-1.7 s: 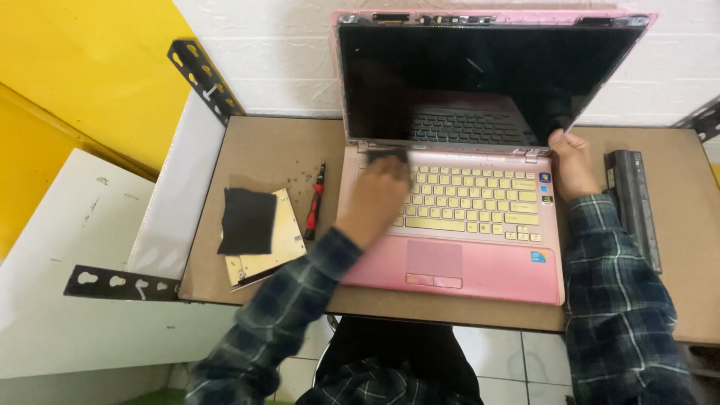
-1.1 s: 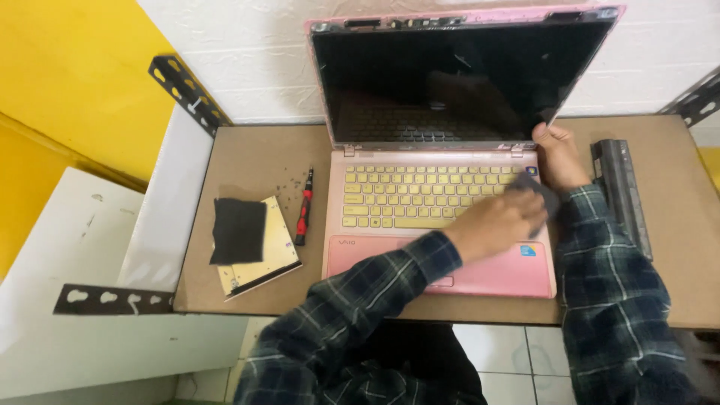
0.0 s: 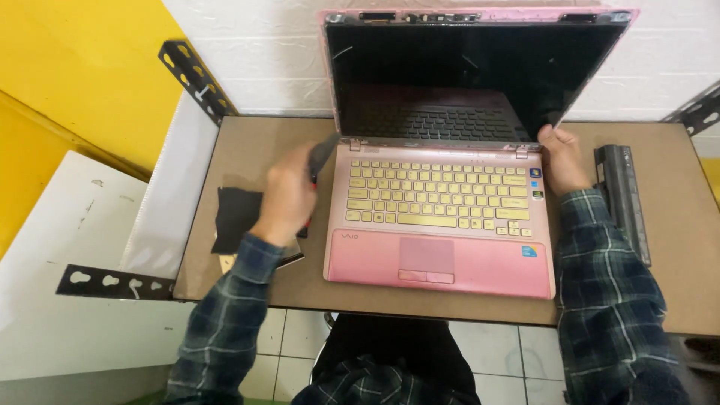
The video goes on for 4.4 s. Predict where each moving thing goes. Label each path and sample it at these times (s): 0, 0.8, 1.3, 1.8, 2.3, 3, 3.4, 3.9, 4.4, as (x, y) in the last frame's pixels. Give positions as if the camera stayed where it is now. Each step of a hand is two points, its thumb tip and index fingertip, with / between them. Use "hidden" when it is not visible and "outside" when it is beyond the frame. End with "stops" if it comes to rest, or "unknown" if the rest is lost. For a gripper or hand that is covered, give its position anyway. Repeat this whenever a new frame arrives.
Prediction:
dark gray square cloth: (322, 155) (521, 184) (524, 175) (409, 212) (395, 297) (344, 266) (437, 270) (439, 273) (504, 267)
left hand: (303, 170)/(318, 146) (504, 190)/(522, 191) (536, 206)/(534, 212) (409, 235)/(423, 223) (367, 322)/(404, 308) (328, 297)/(356, 263) (437, 294)/(453, 277) (432, 299)/(453, 284) (505, 292)/(520, 280)
right hand: (539, 124)/(532, 136) (542, 130)/(532, 138) (543, 130)/(535, 139) (544, 127)/(535, 139) (543, 131)/(538, 146) (544, 129)/(536, 148) (544, 128)/(540, 147) (541, 129)/(535, 148) (541, 125)/(527, 136)

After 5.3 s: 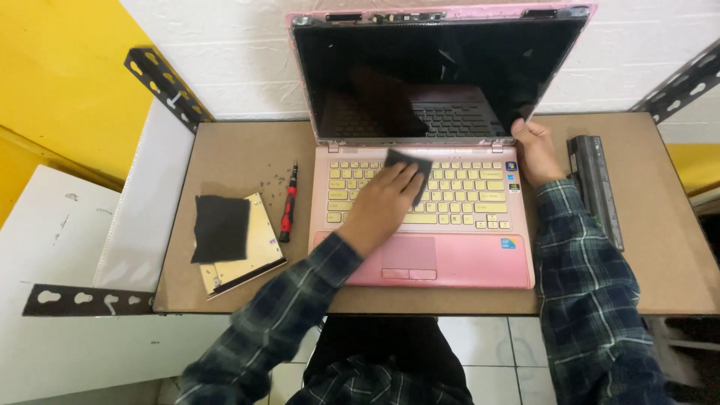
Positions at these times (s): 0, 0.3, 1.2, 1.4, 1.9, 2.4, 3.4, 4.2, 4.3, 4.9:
dark gray square cloth: (406, 174) (335, 167) (330, 192) (349, 252) (399, 185) (425, 171) (499, 162) (427, 242) (416, 264) (329, 276)
left hand: (409, 190)/(421, 177) (333, 182)/(348, 168) (317, 206)/(340, 195) (339, 271)/(362, 252) (402, 204)/(416, 186) (406, 179)/(421, 159) (507, 175)/(516, 167) (426, 267)/(441, 254) (408, 293)/(431, 275) (305, 310)/(340, 277)
right hand: (514, 119)/(504, 130) (514, 116)/(504, 128) (515, 119)/(504, 129) (514, 123)/(512, 142) (516, 119)/(506, 128) (514, 121)/(506, 130) (515, 123)/(507, 130) (514, 119)/(505, 129) (515, 122)/(512, 139) (516, 126)/(512, 140)

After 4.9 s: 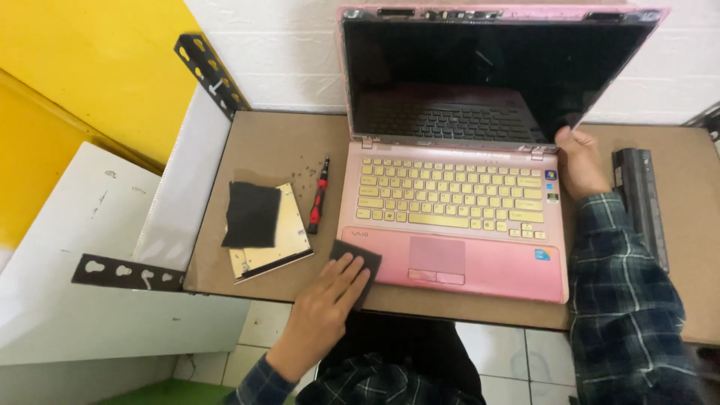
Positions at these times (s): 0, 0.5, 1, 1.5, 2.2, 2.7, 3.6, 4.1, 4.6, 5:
dark gray square cloth: (354, 270) (358, 166) (395, 181) (385, 177) (284, 176) (374, 224) stops
red and black screwdriver: (319, 197) (319, 197) (319, 197) (319, 197) (319, 197) (320, 197) (279, 158) (288, 146) (331, 179) (374, 209)
left hand: (329, 302)/(367, 272) (339, 195)/(370, 158) (374, 200)/(405, 175) (369, 178)/(380, 162) (285, 148)/(291, 148) (323, 162)/(310, 173) (289, 162)/(288, 153) (276, 150)/(285, 138) (357, 197)/(350, 182) (389, 239)/(374, 195)
right hand: (559, 130)/(553, 145) (556, 126)/(553, 147) (559, 128)/(553, 146) (557, 127)/(546, 141) (560, 124)/(563, 146) (559, 126)/(554, 146) (556, 121)/(545, 134) stops

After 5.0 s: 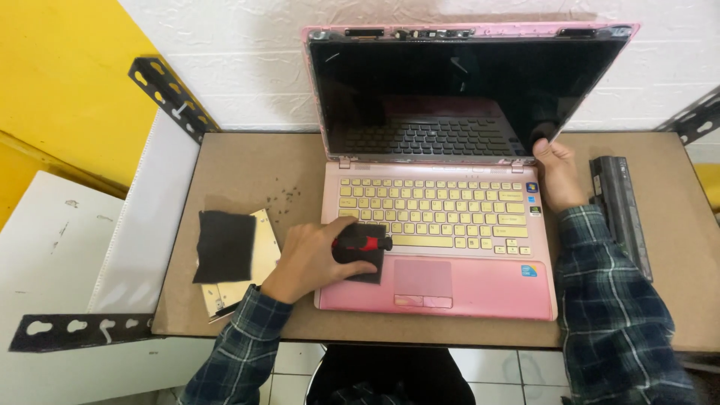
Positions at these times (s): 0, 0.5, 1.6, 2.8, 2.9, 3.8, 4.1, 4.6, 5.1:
dark gray square cloth: (358, 254) (352, 261) (268, 240) (341, 164) (348, 154) (399, 300) (442, 307) (533, 306) (356, 299)
red and black screwdriver: (354, 243) (335, 235) (251, 203) (313, 161) (335, 166) (422, 333) (474, 346) (551, 353) (371, 330)
left hand: (373, 269)/(355, 220) (356, 242)/(349, 235) (265, 219)/(268, 212) (325, 173)/(315, 168) (339, 181)/(331, 170) (386, 321)/(416, 303) (444, 337)/(464, 311) (528, 336)/(544, 322) (336, 333)/(368, 311)
right hand: (537, 140)/(526, 149) (535, 139)/(524, 148) (537, 142)/(525, 147) (534, 140)/(526, 159) (534, 143)/(529, 161) (537, 143)/(530, 161) (537, 141)/(533, 162) (538, 141)/(528, 159) (536, 142)/(537, 161)

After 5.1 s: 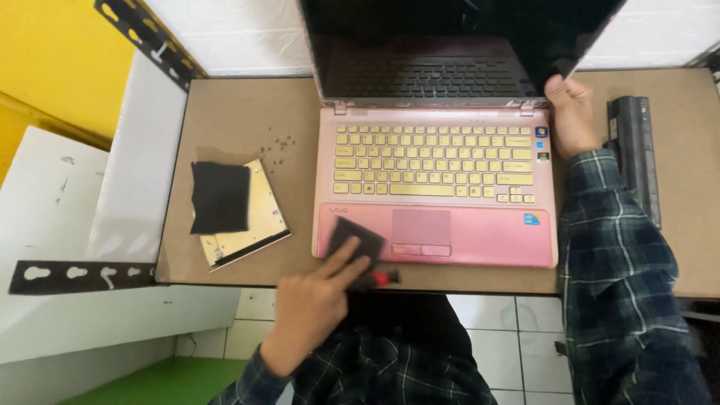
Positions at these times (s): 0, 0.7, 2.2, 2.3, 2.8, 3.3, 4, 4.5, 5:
dark gray square cloth: (353, 250) (333, 233) (233, 188) (244, 191) (297, 182) stops
red and black screwdriver: (369, 279) (294, 256) (222, 155) (233, 159) (237, 108) (311, 96) (278, 88) (272, 85) (279, 90)
left hand: (334, 282)/(365, 260) (309, 253)/(307, 269) (243, 176)/(196, 181) (254, 181)/(217, 188) (253, 120)/(256, 111) (319, 100)/(345, 88) (312, 96)/(310, 89) stops
right hand: (550, 80)/(549, 104) (549, 79)/(557, 107) (552, 76)/(556, 101) (552, 77)/(558, 103) (555, 75)/(568, 104) (547, 78)/(538, 100) (552, 79)/(559, 106) (551, 76)/(549, 103) (551, 77)/(552, 105)

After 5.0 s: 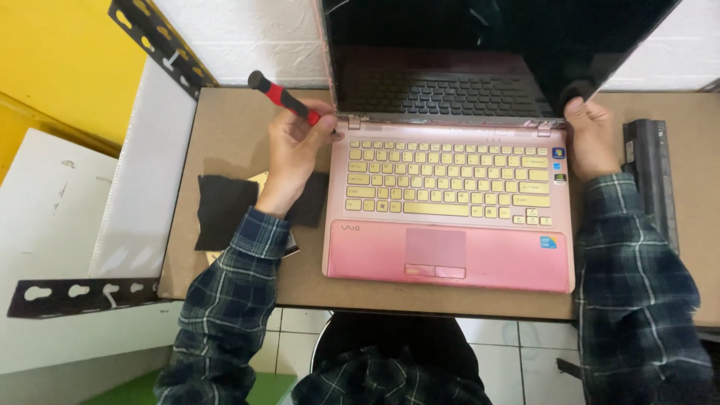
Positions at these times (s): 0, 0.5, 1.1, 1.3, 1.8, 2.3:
red and black screwdriver: (296, 107) (298, 90) (294, 89) (285, 101) (273, 93) (285, 104)
left hand: (333, 117)/(331, 110) (329, 112)/(331, 110) (297, 101)/(325, 109) (271, 96)/(295, 135) (288, 98)/(308, 94) (304, 103)/(324, 97)
right hand: (570, 100)/(570, 127) (569, 104)/(566, 127) (569, 103)/(568, 127) (571, 105)/(567, 126) (565, 100)/(551, 111) (570, 100)/(551, 106)

